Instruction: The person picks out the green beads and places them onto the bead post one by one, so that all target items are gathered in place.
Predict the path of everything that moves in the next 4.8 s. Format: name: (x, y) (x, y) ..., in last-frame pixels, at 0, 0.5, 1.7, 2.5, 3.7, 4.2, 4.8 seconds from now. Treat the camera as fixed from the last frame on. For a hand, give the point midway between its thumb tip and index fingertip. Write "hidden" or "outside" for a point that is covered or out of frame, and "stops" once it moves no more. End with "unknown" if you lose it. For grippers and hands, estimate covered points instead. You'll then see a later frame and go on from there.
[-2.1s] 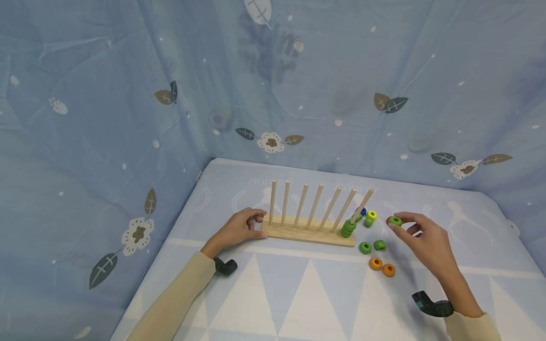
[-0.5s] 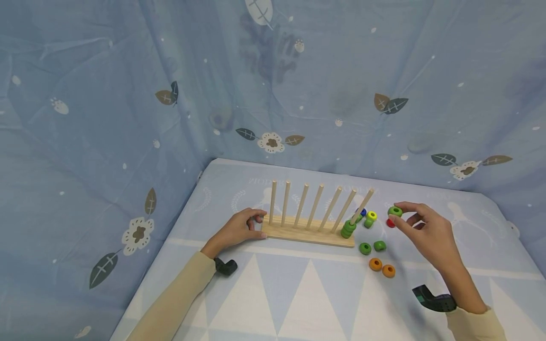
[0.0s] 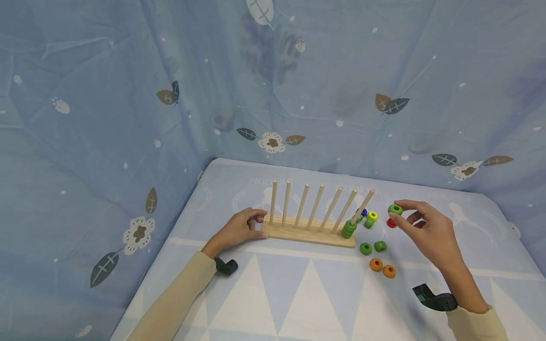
green wooden bead: (395, 209) (393, 206) (389, 196) (387, 192) (378, 188) (375, 188) (353, 221)
right hand: (393, 210) (391, 207) (387, 198) (384, 193) (375, 189) stops

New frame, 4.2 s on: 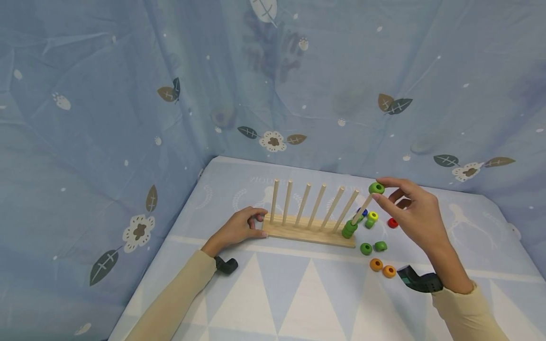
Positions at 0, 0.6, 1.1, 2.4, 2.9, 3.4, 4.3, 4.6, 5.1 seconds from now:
green wooden bead: (376, 189) (354, 221) stops
right hand: (374, 190) (375, 192) (382, 199) (389, 220) (389, 227) (387, 236) (383, 244) (381, 245) (379, 248)

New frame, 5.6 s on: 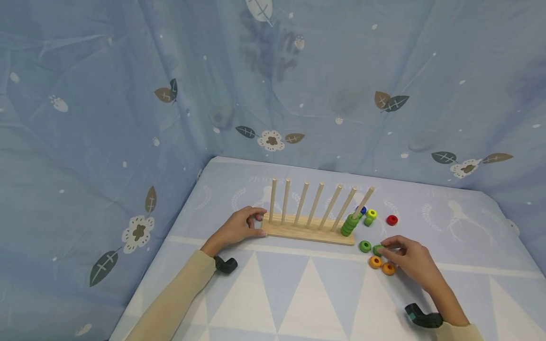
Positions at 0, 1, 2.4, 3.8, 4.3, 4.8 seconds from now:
green wooden bead: (378, 250) (381, 247) (384, 237) (384, 230) (385, 226) (386, 223)
right hand: (378, 249) (378, 249) (382, 240) (383, 232) (383, 227) (384, 224)

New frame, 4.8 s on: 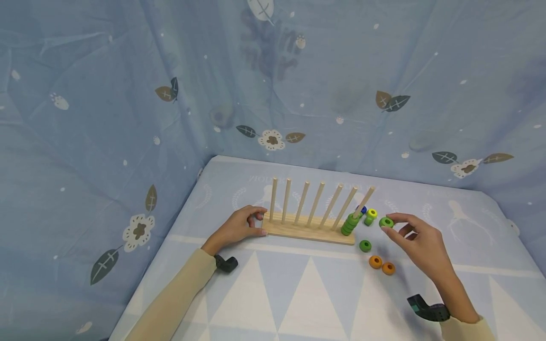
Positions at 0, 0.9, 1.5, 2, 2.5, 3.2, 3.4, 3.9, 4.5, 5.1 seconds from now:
green wooden bead: (386, 223) (388, 218) (389, 214) (389, 210) (390, 207) (389, 200) (388, 198) (387, 194) (386, 190) (384, 187)
right hand: (384, 223) (386, 219) (387, 215) (387, 212) (389, 208) (387, 201) (386, 200) (385, 196) (384, 192) (381, 189)

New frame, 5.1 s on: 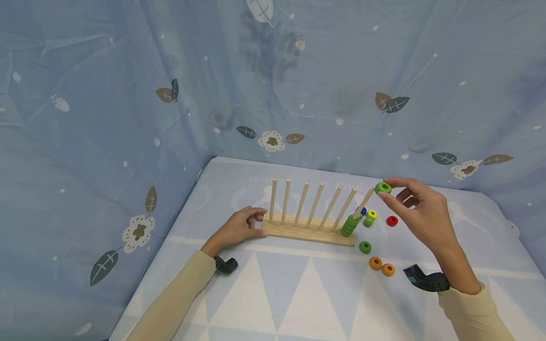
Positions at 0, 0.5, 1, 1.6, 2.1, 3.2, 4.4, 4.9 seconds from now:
green wooden bead: (383, 189) (379, 187) (376, 187) (373, 188) (355, 216) stops

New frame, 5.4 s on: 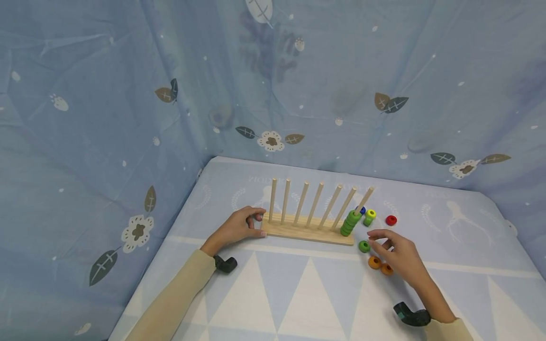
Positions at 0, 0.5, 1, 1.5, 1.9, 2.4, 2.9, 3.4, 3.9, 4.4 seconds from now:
green wooden bead: (364, 246) (364, 246) (364, 245) (364, 246) (364, 246) (364, 244) (367, 239) (367, 238) (369, 236) (371, 234)

